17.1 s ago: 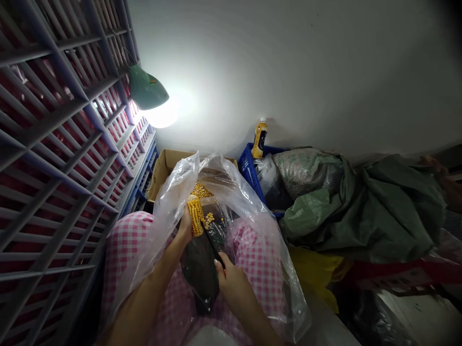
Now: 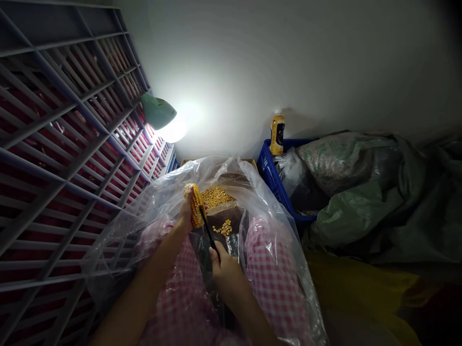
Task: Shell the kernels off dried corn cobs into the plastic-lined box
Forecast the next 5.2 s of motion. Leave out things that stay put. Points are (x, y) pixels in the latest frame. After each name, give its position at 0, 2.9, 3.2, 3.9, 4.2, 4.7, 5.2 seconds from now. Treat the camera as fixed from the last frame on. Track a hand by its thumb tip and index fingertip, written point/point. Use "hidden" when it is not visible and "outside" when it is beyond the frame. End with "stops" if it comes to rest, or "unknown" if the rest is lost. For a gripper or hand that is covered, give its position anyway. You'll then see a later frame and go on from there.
orange-handled screwdriver: (214, 248) (217, 231) (220, 236) (220, 249) (223, 264) (225, 277) (225, 274)
left hand: (192, 187)/(202, 199) (200, 193)/(206, 201) (201, 193)/(208, 200) (197, 190)/(205, 197) stops
right hand: (213, 247)/(210, 243) (214, 231)/(211, 236) (220, 225)/(207, 239) (217, 250)/(217, 238) (219, 265)/(218, 252) (223, 280)/(221, 267) (223, 280)/(221, 268)

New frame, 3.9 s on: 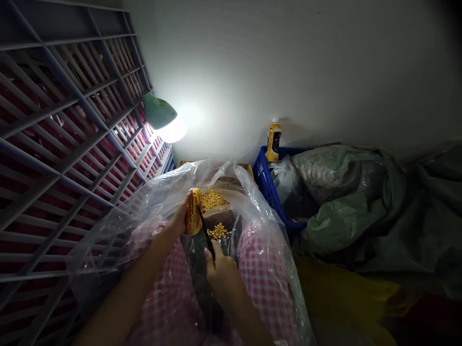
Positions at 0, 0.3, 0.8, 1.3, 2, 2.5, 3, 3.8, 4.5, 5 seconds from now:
orange-handled screwdriver: (212, 252) (213, 266) (215, 280) (214, 277) (223, 275) (211, 277) (214, 274) (219, 269) (211, 266) (211, 270)
right hand: (208, 252)/(209, 241) (209, 267)/(209, 255) (212, 283)/(211, 270) (213, 283)/(211, 271) (216, 271)/(210, 268) (205, 273)/(201, 267) unknown

